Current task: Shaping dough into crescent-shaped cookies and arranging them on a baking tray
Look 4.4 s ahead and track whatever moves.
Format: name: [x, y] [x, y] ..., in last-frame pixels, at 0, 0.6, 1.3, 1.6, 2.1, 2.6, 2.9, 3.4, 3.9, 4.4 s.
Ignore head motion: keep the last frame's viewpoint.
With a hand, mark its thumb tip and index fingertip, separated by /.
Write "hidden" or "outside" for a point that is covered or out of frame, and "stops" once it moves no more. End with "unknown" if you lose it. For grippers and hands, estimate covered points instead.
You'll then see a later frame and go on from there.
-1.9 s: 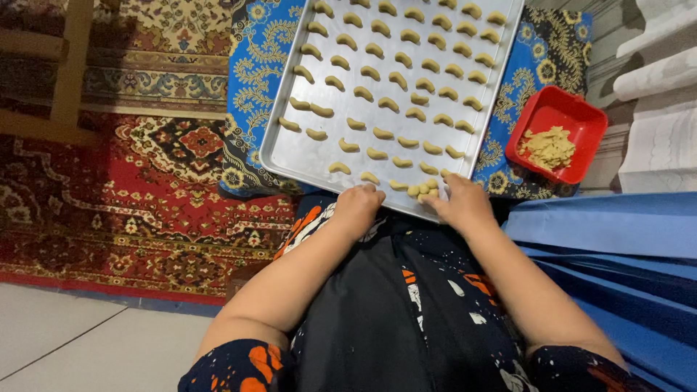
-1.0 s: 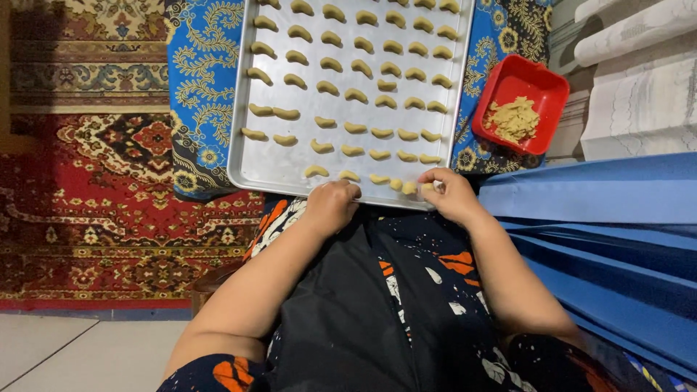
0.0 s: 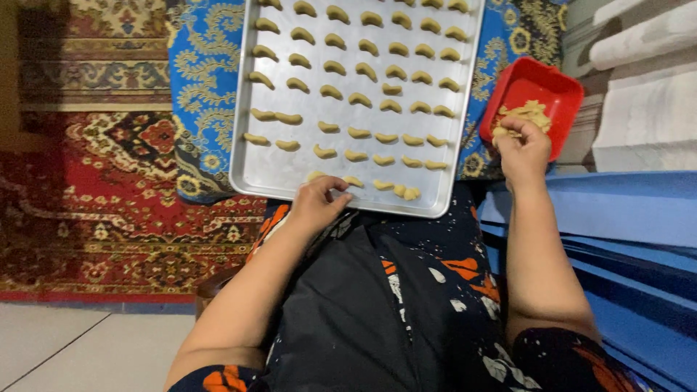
left hand: [349, 198]/[345, 188] [351, 205]/[348, 194] [294, 140]/[358, 141] [266, 159]/[312, 144] [279, 173]/[308, 166] [274, 152]/[313, 142] [242, 165]/[306, 128] [230, 157]/[303, 137] [244, 170]/[315, 152] [256, 157]/[324, 142]
right hand: [498, 137]/[504, 122] [441, 185]/[425, 167] [298, 264]/[288, 170] [257, 256]/[258, 175] [258, 188]/[274, 129] [275, 217]/[291, 148] [265, 241]/[261, 167] [270, 189]/[291, 122] [274, 232]/[274, 162] [287, 187]/[295, 123]

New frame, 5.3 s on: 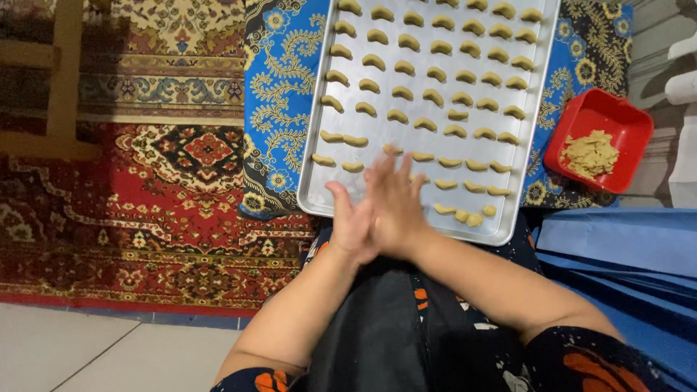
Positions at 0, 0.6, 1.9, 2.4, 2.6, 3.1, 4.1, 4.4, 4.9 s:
left hand: [328, 178]/[388, 162] [330, 173]/[392, 160] [333, 189]/[393, 167] [320, 180]/[388, 156] [334, 184]/[395, 161] [328, 182]/[375, 153] [325, 183]/[388, 152] [324, 179]/[382, 153] [317, 180]/[385, 169]
right hand: [353, 223]/[376, 163] [338, 264]/[351, 188] [356, 198]/[394, 139] [339, 259]/[356, 183] [361, 196]/[395, 142] [335, 257]/[359, 180] [365, 208]/[398, 134] [351, 237]/[374, 156] [364, 230]/[367, 209]

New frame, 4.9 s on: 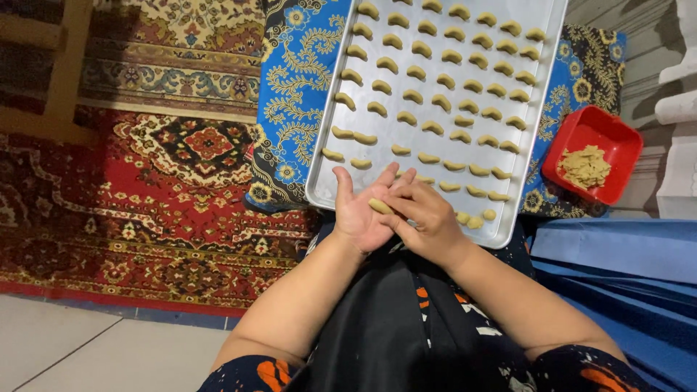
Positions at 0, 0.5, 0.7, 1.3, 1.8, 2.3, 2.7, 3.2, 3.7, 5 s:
piece of cookie dough: [380, 206] [379, 185] [379, 177] [350, 187] stops
piece of cookie dough: [489, 215] [489, 215] [489, 215] [489, 215] [489, 211] [444, 213] hidden hidden hidden hidden
left hand: [330, 171]/[395, 165] [356, 162]/[371, 165] [312, 155]/[319, 148] [315, 151]/[296, 147] [342, 157]/[346, 148] [375, 167]/[400, 167] [360, 175]/[393, 172] [360, 155]/[408, 156] [364, 162]/[412, 165] [368, 162]/[418, 168]
right hand: [376, 220]/[380, 199] [373, 218]/[369, 212] [377, 192]/[380, 183] [353, 197]/[353, 187] [479, 214]/[477, 205] [434, 221]/[435, 199] [357, 194]/[367, 153] [366, 192]/[394, 138] [359, 243]/[377, 165] [357, 245]/[383, 164]

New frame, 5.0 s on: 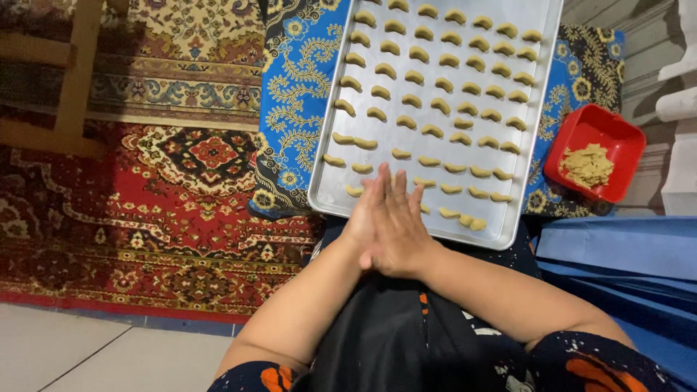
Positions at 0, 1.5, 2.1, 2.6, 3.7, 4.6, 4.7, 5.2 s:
piece of cookie dough: [354, 192] [354, 192] [354, 192] [354, 192] hidden [351, 192] [353, 192] [377, 212]
piece of cookie dough: hidden [389, 216] [385, 211] [384, 215] [329, 184] [334, 198] stops
left hand: [371, 167]/[421, 173] [332, 172]/[412, 164] [347, 170]/[372, 161] [356, 168]/[380, 166] [285, 152]/[291, 141] [291, 150]/[295, 142] [297, 147]/[299, 140] [330, 155]/[320, 154]
right hand: [361, 250]/[386, 169] [388, 202]/[410, 134] [382, 217]/[380, 208] [381, 223]/[380, 213] [330, 191]/[331, 185] [351, 201]/[356, 193] [355, 203]/[358, 191] [510, 210]/[531, 200]

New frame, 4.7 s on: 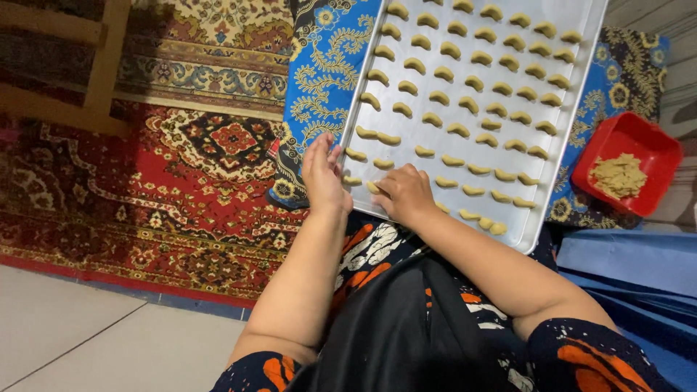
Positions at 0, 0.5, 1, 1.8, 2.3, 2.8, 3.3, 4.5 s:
metal baking tray: [463, 100] [469, 103] [469, 107] [476, 116] stops
piece of cookie dough: [374, 188] [396, 212] stops
piece of cookie dough: [498, 229] [498, 229] [498, 229] [521, 229] hidden hidden hidden hidden
left hand: [320, 141]/[323, 134] [353, 150]/[342, 148] [347, 190]/[341, 185] [458, 179]/[454, 177] [472, 171]/[516, 196] [507, 183]/[540, 196] [501, 183]/[526, 176] [481, 199]/[551, 217]
right hand: [375, 200]/[379, 188] [534, 214]/[557, 205] [512, 239]/[522, 217] [535, 237]/[537, 226] [491, 234]/[503, 162] [470, 239]/[509, 168] [469, 260]/[523, 185] [491, 233]/[545, 179]

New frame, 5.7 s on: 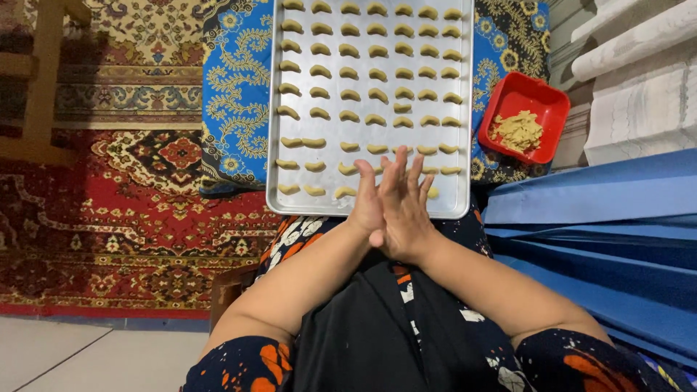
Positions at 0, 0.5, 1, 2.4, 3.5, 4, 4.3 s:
piece of cookie dough: hidden hidden [392, 201] [446, 199] hidden [446, 194] [446, 194]
piece of cookie dough: [433, 194] [433, 194] [433, 194] [433, 194] [384, 200] hidden hidden
left hand: [355, 157]/[412, 140] [350, 153]/[425, 148] [351, 163]/[403, 170] [382, 169]/[388, 171] [378, 161]/[408, 172] [365, 151]/[428, 166] [366, 159]/[425, 164]
right hand: [369, 224]/[400, 148] [367, 195]/[414, 134] [387, 210]/[390, 195] [451, 203]/[448, 199] [385, 207]/[388, 179] [366, 206]/[392, 146] [371, 200]/[405, 137]

